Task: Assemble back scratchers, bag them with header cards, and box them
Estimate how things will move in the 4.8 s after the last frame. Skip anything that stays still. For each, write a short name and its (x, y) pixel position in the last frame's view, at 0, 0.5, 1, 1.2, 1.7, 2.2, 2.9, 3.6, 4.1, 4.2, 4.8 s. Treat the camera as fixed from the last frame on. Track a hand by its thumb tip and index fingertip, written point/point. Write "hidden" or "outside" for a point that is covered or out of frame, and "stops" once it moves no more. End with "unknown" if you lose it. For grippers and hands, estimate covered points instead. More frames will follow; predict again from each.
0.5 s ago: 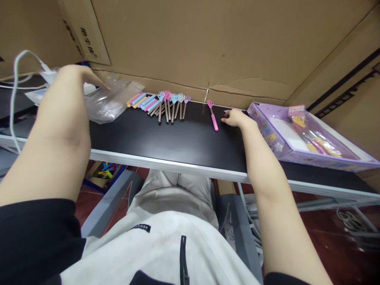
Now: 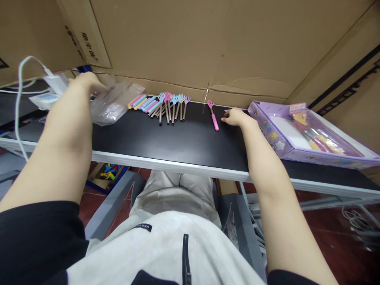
clear plastic sleeve: hidden hidden (148, 81) (179, 96) (184, 91) (187, 101) (174, 105) (183, 101) (172, 101) (169, 101) (166, 102)
right hand: (222, 120)/(222, 119) (222, 120)/(223, 118) (205, 110)/(204, 97) (185, 119)/(186, 94) (195, 103)/(190, 98) (197, 105)/(198, 104) (195, 111)/(199, 112) (204, 112)/(201, 108) (197, 113)/(198, 110) (191, 112)/(199, 111) (197, 107)/(206, 111)

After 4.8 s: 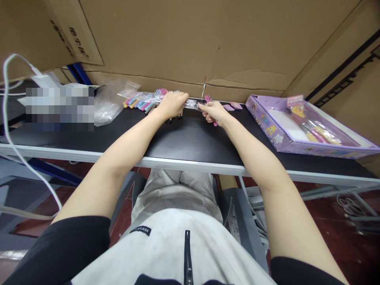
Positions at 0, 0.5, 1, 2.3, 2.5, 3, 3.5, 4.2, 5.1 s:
pink back scratcher: (211, 111) (211, 111) (214, 105) (188, 108) (179, 106) (181, 107) (170, 105) (168, 105) (169, 101)
left hand: (181, 104)/(187, 102) (176, 104)/(181, 103) (173, 105)/(179, 103) (180, 108)/(183, 107) (180, 108)/(185, 106) (179, 108)/(183, 106) (183, 108)/(187, 107) (184, 108)/(189, 108) (189, 108)/(192, 109)
right hand: (195, 104)/(203, 107) (210, 117)/(213, 119) (221, 112)/(224, 111) (201, 115)/(207, 109) (191, 114)/(199, 107) (200, 116)/(207, 113) (188, 113)/(197, 110) (186, 115)/(196, 111) (184, 114)/(197, 113)

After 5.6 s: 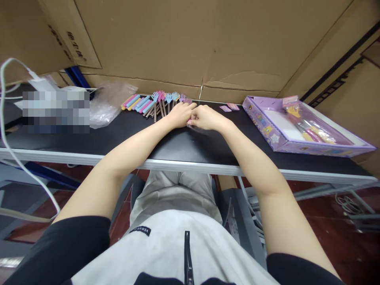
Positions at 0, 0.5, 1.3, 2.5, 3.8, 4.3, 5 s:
clear plastic sleeve: (186, 109) (190, 110) (193, 113) (189, 116) (190, 117) (187, 118) (187, 119)
pink header card: hidden hidden hidden (232, 105) (238, 70) (212, 98) (210, 99)
left hand: (191, 117)/(193, 116) (194, 128)/(195, 121) (194, 123)/(196, 123) (192, 116)/(192, 119) (193, 116)/(193, 120) (192, 114)/(191, 117) (191, 114)/(191, 117)
right hand: (189, 123)/(192, 124) (194, 122)/(193, 122) (202, 115)/(202, 116) (229, 105)/(240, 100) (241, 75)/(238, 76) (213, 96)/(213, 89) (214, 103)/(214, 102)

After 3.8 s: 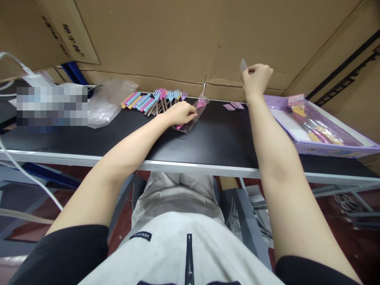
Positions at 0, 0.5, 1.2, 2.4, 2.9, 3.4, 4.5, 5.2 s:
pink back scratcher: (191, 115) (188, 116) (188, 117) (188, 117) (185, 117) (185, 117) (189, 116) (183, 118)
clear plastic sleeve: (192, 116) (189, 117) (189, 118) (188, 118) (186, 118) (186, 118) (190, 117) (184, 118)
pink header card: (243, 66) (215, 96) (213, 97) (210, 102) (212, 101) (215, 99) (213, 101) (212, 104)
left hand: (195, 115)/(195, 119) (194, 113)/(194, 116) (193, 113)/(193, 116) (187, 118)/(190, 116) (126, 66)/(99, 63) (103, 77)/(89, 74) (199, 116)/(208, 106) (191, 118)/(204, 108)
right hand: (246, 72)/(242, 73) (216, 94)/(216, 87) (217, 102)/(218, 101) (213, 107)/(214, 105) (215, 106)/(217, 105) (218, 105)/(220, 103) (217, 105)/(218, 104) (213, 107)/(216, 105)

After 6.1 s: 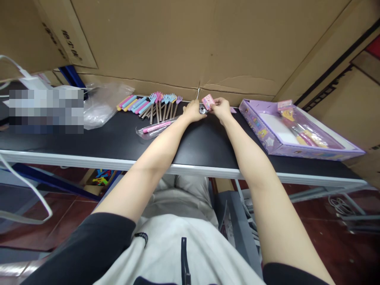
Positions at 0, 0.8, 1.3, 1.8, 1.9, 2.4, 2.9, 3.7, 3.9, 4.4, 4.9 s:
pink header card: (208, 102) (207, 105) (208, 105) (206, 106) (206, 106) (206, 106) (206, 107) stops
left hand: (204, 117)/(200, 105) (203, 118)/(200, 107) (204, 118)/(201, 107) (196, 107)/(198, 110) (195, 107)/(197, 109) (197, 107)/(198, 108) (197, 106)/(198, 107) (209, 115)/(202, 110) (207, 123)/(204, 110) stops

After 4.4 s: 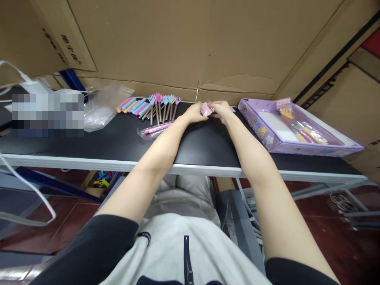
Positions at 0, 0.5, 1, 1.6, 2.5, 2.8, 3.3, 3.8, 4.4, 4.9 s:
pink back scratcher: (169, 123) (171, 123) (171, 123) (171, 123) (183, 118) (179, 105) (174, 97) (174, 96) (178, 97) (260, 86)
clear plastic sleeve: (171, 123) (172, 123) (172, 123) (172, 123) (184, 119) (182, 104) (173, 96) (173, 95) (177, 96) (258, 86)
pink header card: (206, 109) (206, 110) (207, 110) (206, 109) (207, 104) (196, 67) (148, 63) (146, 76) (150, 78) (231, 75)
left hand: (205, 120)/(204, 111) (205, 122)/(204, 109) (204, 122)/(203, 110) (204, 121)/(203, 110) (190, 117)/(192, 111) (187, 90)/(183, 85) (165, 84)/(160, 84) (167, 90)/(160, 86) (172, 91)/(165, 88) (181, 100)/(173, 91)
right hand: (204, 106)/(209, 105) (208, 107)/(209, 106) (207, 106)/(209, 106) (206, 103)/(208, 106) (210, 103)/(209, 102) (200, 90)/(205, 86) (183, 111)/(187, 106) (187, 112)/(186, 104) (186, 113)/(182, 101) (268, 98)/(268, 92)

